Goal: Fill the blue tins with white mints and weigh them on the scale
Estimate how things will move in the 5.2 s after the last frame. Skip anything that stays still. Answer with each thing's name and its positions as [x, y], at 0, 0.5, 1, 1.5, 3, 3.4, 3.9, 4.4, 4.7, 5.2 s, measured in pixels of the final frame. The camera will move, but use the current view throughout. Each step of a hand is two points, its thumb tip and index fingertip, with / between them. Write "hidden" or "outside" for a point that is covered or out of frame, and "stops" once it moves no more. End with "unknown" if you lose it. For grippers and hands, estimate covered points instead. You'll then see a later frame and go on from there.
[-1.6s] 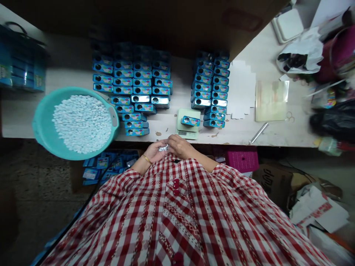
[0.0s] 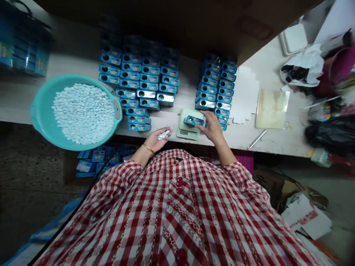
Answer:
blue mint tin: [195, 121] [154, 112] stops
blue mint tin: [216, 126] [216, 126] [216, 126] [190, 121] [191, 121] [191, 121] [191, 121] [191, 121] [190, 121] [157, 120]
handful of white mints: [164, 135] [151, 141] [158, 138] [162, 139] [167, 139] [166, 137] [159, 150] [161, 148] [160, 144] [152, 137]
left hand: [166, 131]/[168, 128] [154, 138]/[155, 134] [161, 135]/[163, 132] [165, 136]/[166, 131] [169, 136]/[173, 129] [168, 136]/[172, 129] [163, 147]/[166, 143] [164, 147]/[167, 140] [163, 142]/[166, 137] [155, 134]/[157, 127]
right hand: [196, 124]/[198, 113] [160, 117]/[158, 108] [216, 131]/[214, 129] [186, 124]/[184, 123] [176, 130]/[174, 131] [188, 122]/[185, 119] [163, 149]/[160, 147] [166, 147]/[161, 145] [192, 125]/[191, 117] [165, 120]/[164, 115]

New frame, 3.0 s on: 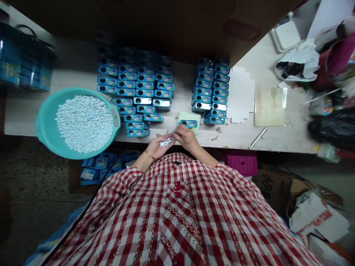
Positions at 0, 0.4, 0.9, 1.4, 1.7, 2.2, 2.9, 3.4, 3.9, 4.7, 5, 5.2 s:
blue mint tin: [189, 124] [189, 124] [189, 124] [189, 124] [187, 124] [154, 125] stops
blue mint tin: [202, 106] [202, 106] [202, 106] [202, 106] [202, 106] [202, 106] [187, 123] stops
handful of white mints: [165, 143] [164, 141] [158, 155] [160, 152] [158, 149] [150, 142] [163, 140] [156, 151] [161, 147] [166, 139] [160, 151] [160, 151]
left hand: [167, 140]/[171, 132] [165, 139]/[170, 132] [162, 151]/[164, 147] [162, 151]/[165, 144] [161, 146]/[164, 141] [153, 139]/[155, 132] [164, 136]/[168, 130] [158, 143]/[161, 143] [164, 140]/[166, 139] [167, 133]/[174, 130] [163, 142]/[166, 142] [162, 143]/[166, 142]
right hand: [173, 134]/[171, 135] [184, 124]/[181, 122] [162, 153]/[159, 151] [164, 151]/[160, 149] [189, 128]/[187, 119] [163, 124]/[161, 119] [189, 126]/[187, 126] [161, 152]/[158, 149] [166, 147]/[162, 144] [176, 135]/[172, 133] [166, 152]/[160, 149] [165, 151]/[161, 149]

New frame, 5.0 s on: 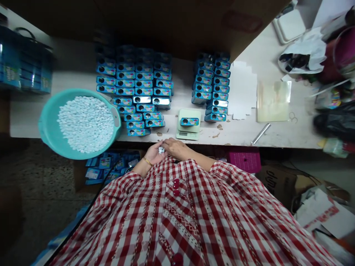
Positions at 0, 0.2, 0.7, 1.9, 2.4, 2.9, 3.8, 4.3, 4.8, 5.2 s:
handful of white mints: [161, 150] [161, 150] [169, 135] [162, 144] [162, 148] [164, 146] [162, 148] [165, 146] [168, 144] hidden
left hand: [164, 141]/[166, 141] [163, 141]/[167, 140] [170, 129]/[177, 126] [163, 136]/[170, 132] [163, 136]/[172, 133] [166, 137]/[172, 136] [163, 137]/[171, 134] [161, 138]/[172, 137] [166, 135]/[174, 135] [163, 136]/[172, 134]
right hand: [167, 150]/[161, 147] [166, 150]/[162, 148] [183, 125]/[181, 124] [190, 122]/[186, 121] [166, 148]/[161, 147] [173, 137]/[170, 137] [167, 147]/[164, 145] [163, 152]/[160, 150] [180, 130]/[177, 128] [172, 144]/[169, 142]

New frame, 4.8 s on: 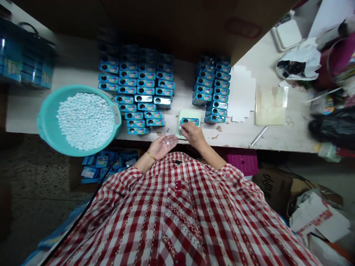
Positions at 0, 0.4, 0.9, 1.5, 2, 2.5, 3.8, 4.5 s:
blue mint tin: [190, 122] [190, 122] [190, 122] [190, 122] [190, 122] [189, 123] [188, 122] [163, 109]
handful of white mints: hidden hidden hidden hidden [107, 123] [90, 126] [159, 135] [153, 138]
left hand: [166, 135]/[174, 134] [163, 136]/[172, 134] [160, 135]/[169, 135] [113, 121]/[104, 118] [112, 122]/[107, 121] [80, 121]/[87, 125] [158, 128]/[162, 126] [153, 132]/[155, 129]
right hand: [180, 129]/[177, 128] [172, 143]/[169, 141] [166, 147]/[165, 146] [197, 126]/[194, 126] [203, 125]/[201, 125] [194, 126]/[196, 114] [190, 125]/[189, 117] [199, 101]/[198, 98]

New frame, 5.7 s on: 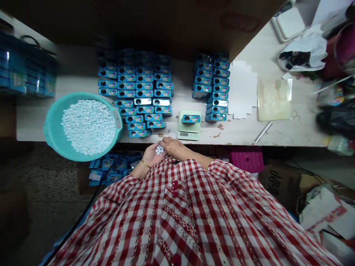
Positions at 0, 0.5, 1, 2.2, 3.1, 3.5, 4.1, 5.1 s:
blue mint tin: [202, 89] [202, 89] [202, 89] [202, 89] [189, 117] [188, 120] stops
handful of white mints: [159, 149] [168, 137] [165, 139] [156, 143] [164, 142] [164, 143] [163, 141] [169, 137]
left hand: [160, 142]/[162, 140] [168, 131]/[175, 127] [164, 133]/[171, 128] [156, 138]/[160, 135] [166, 136]/[169, 135] [166, 137]/[170, 134] [164, 136]/[169, 132] [170, 133]/[176, 125]
right hand: [166, 146]/[161, 145] [190, 122]/[185, 120] [193, 115]/[189, 115] [167, 127]/[167, 122] [189, 119]/[187, 121] [200, 113]/[194, 111] [192, 127]/[188, 123] [188, 123]/[184, 119]

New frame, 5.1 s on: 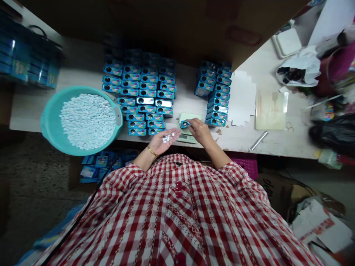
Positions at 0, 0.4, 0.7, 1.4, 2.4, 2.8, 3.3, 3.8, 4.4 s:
blue mint tin: [204, 88] [204, 88] [204, 88] [204, 88] [204, 88] [197, 96] [191, 122] stops
handful of white mints: [168, 137] [159, 143] [154, 146] [169, 140] [154, 141] [154, 142] [163, 140] [158, 150] [164, 142]
left hand: [170, 133]/[176, 127] [162, 138]/[165, 132] [157, 140]/[159, 136] [170, 131]/[176, 131] [156, 134]/[158, 135] [157, 135]/[159, 135] [163, 132]/[168, 131] [160, 140]/[162, 140] [165, 135]/[169, 136]
right hand: [189, 126]/[185, 122] [208, 108]/[206, 109] [201, 109]/[201, 110] [179, 130]/[177, 130] [196, 99]/[195, 94] [202, 98]/[199, 100] [170, 140]/[168, 134] [161, 147]/[158, 147] [191, 128]/[193, 118]

